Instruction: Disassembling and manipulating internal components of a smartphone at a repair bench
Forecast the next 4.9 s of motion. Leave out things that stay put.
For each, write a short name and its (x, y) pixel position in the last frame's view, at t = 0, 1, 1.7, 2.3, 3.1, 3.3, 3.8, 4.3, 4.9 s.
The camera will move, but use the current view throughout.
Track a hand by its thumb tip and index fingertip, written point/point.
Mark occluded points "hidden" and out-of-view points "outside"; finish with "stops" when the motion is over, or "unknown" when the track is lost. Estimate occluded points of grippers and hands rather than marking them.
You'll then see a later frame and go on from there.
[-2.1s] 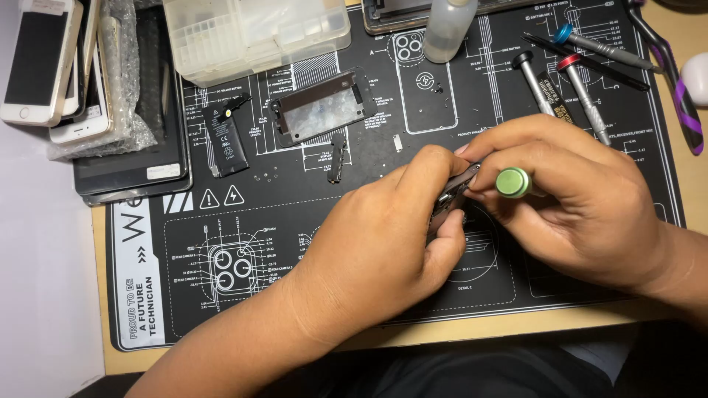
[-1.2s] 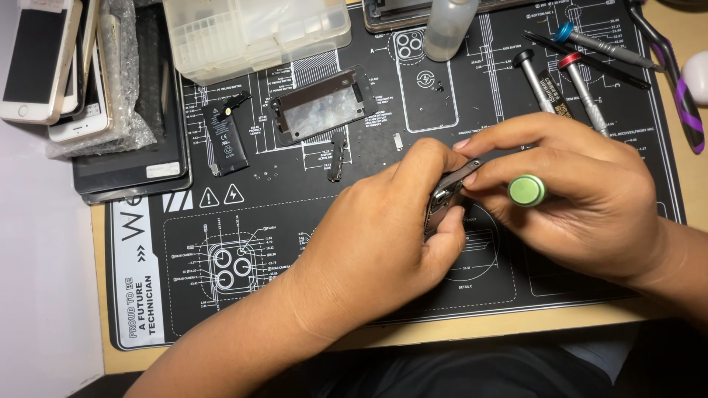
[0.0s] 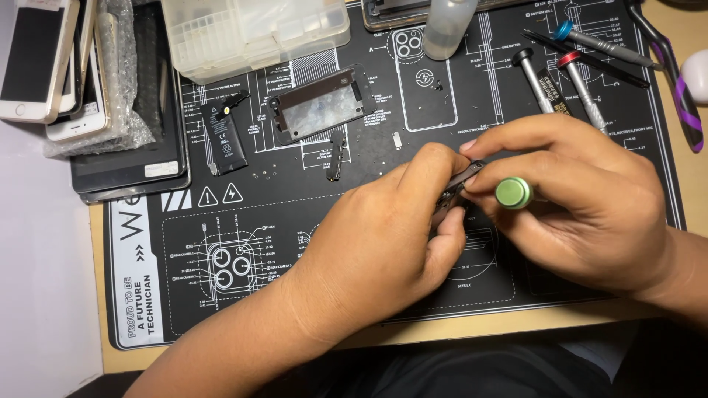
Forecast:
opened smartphone with exposed internals: (451, 195) (453, 194) (437, 193) (428, 193) (433, 207) (432, 205) (434, 207) (440, 196) (452, 195)
green-capped precision screwdriver: (518, 193) (509, 187) (532, 170) (537, 104) (554, 97) (550, 111) (544, 125) stops
left hand: (451, 217)/(450, 183) (453, 220)/(449, 186) (442, 197)/(445, 153) (431, 186)/(435, 149) (436, 193)/(445, 157) (436, 193)/(444, 152) (439, 194)/(448, 155) (443, 188)/(452, 141) (403, 143)/(402, 142)
right hand: (474, 187)/(474, 184) (477, 182)/(476, 185) (474, 170)/(484, 164) (537, 112)/(532, 97) (553, 101)/(557, 77) (546, 116)/(550, 93) (537, 129)/(560, 117) (464, 210)/(479, 204) (471, 202)/(452, 184)

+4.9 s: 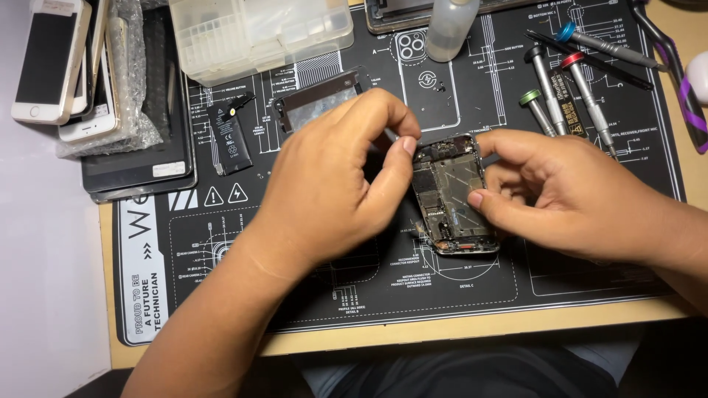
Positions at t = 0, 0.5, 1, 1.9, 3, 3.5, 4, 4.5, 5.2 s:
opened smartphone with exposed internals: (452, 195) (458, 204) (461, 211) (461, 218) (449, 206) (448, 188) (457, 205) (458, 204) (446, 209)
left hand: (403, 143)/(402, 142) (408, 173)/(415, 164) (426, 174)/(414, 170) (433, 192)/(413, 179) (431, 184)/(429, 146) (440, 189)/(447, 153) (461, 207)/(465, 162) (460, 211)/(460, 164) (444, 191)/(458, 156)
right hand: (472, 202)/(453, 184) (471, 207)/(446, 187) (473, 213)/(452, 193) (475, 214)/(439, 195) (469, 213)/(447, 186) (474, 189)/(467, 140) (472, 173)/(482, 163) (474, 174)/(488, 169) (490, 168)/(485, 152)

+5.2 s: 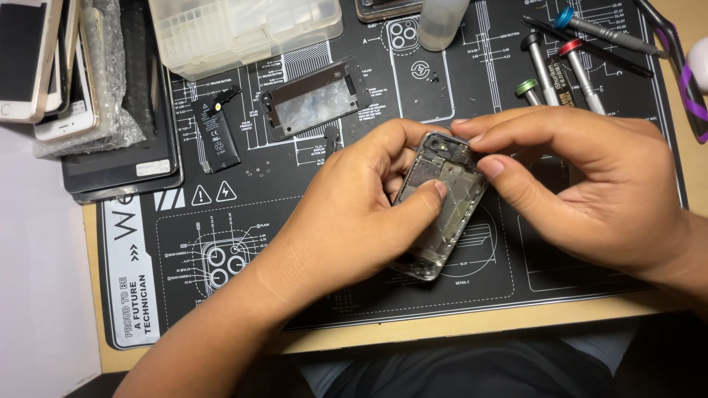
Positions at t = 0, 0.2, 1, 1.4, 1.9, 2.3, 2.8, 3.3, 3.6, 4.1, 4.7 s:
opened smartphone with exposed internals: (439, 206) (434, 209) (425, 171) (426, 122) (408, 142) (411, 155) (411, 159) (416, 165) (417, 166) (410, 161) (410, 112)
left hand: (437, 186)/(452, 150) (431, 191)/(439, 154) (411, 118)/(411, 88) (430, 158)/(413, 45) (415, 171)/(421, 87) (404, 181)/(433, 108) (408, 186)/(435, 114) (410, 193)/(444, 124) (407, 195)/(444, 126) (410, 187)/(434, 115) (424, 141)/(396, 49)
right hand: (485, 162)/(480, 145) (484, 157)/(471, 140) (491, 133)/(469, 111) (533, 130)/(523, 94) (493, 173)/(492, 156) (488, 190)/(468, 170) (483, 187)/(467, 170) (482, 179)/(470, 171) (475, 178)/(468, 170) (479, 188)/(470, 174) (483, 182)/(454, 143)

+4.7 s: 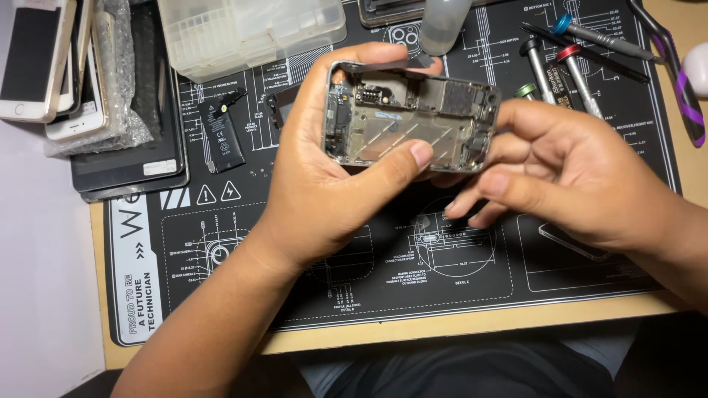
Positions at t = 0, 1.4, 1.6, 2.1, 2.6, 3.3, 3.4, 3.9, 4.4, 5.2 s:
opened smartphone with exposed internals: (412, 118) (437, 222) (437, 226) (441, 234) (445, 241) (428, 241) stops
left hand: (425, 146)/(398, 58) (417, 166)/(413, 166) (412, 170)/(408, 169) (416, 167)/(415, 180) (414, 172)/(412, 187) (414, 181)/(414, 190) (412, 181)/(415, 191) (414, 181)/(415, 196) (412, 182)/(413, 194) (394, 191)/(412, 187)
right hand: (482, 186)/(454, 148) (470, 186)/(434, 162) (470, 187)/(431, 167) (470, 185)/(432, 173) (470, 186)/(431, 177) (447, 216)/(433, 175) (435, 220)/(439, 189) (442, 194)/(440, 195) (441, 189)/(436, 192) (446, 185)/(442, 191)

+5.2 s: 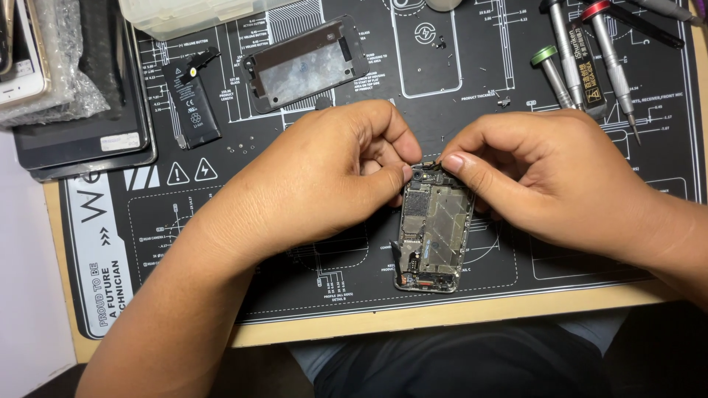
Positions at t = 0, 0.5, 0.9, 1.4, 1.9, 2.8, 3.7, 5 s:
opened smartphone with exposed internals: (434, 230) (432, 230) (433, 233) (433, 236) (434, 234) (431, 210) (422, 200) (415, 194)
left hand: (393, 170)/(412, 166) (399, 175)/(406, 169) (395, 178)/(403, 177) (395, 177)/(406, 181) (400, 177)/(405, 176) (428, 187)/(383, 177) (414, 176)/(371, 165) (410, 169)/(369, 158)
right hand: (451, 164)/(446, 170) (449, 165)/(438, 170) (446, 170)/(436, 174) (444, 173)/(431, 177) (446, 173)/(434, 177) (464, 167)/(437, 141) (471, 168)/(467, 150) (468, 181)/(462, 163)

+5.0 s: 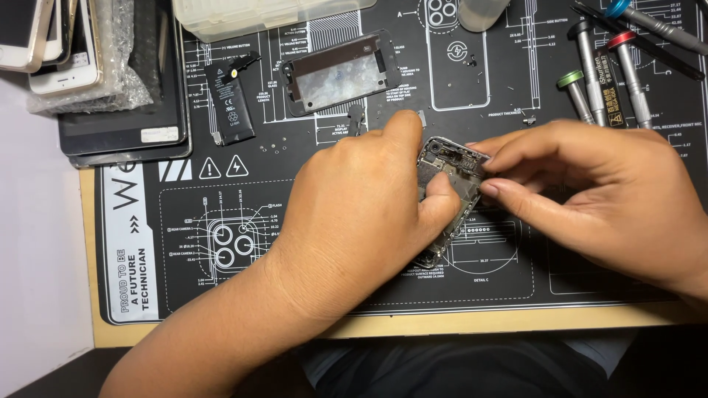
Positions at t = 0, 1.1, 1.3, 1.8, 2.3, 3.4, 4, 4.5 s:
opened smartphone with exposed internals: (440, 201) (443, 206) (436, 213) (449, 200) (452, 192) (461, 179) (460, 178) (457, 174)
left hand: (437, 178)/(398, 165) (468, 177)/(438, 180) (464, 175)/(442, 182) (473, 178)/(467, 147) (484, 188)/(470, 116) (439, 150)/(466, 132) (451, 164)/(466, 126) (444, 168)/(462, 90)
right hand: (493, 193)/(487, 174) (498, 186)/(490, 147) (493, 177)/(481, 149) (505, 173)/(493, 144) (513, 183)/(478, 123) (546, 177)/(494, 123) (542, 175)/(492, 126) (538, 184)/(498, 121)

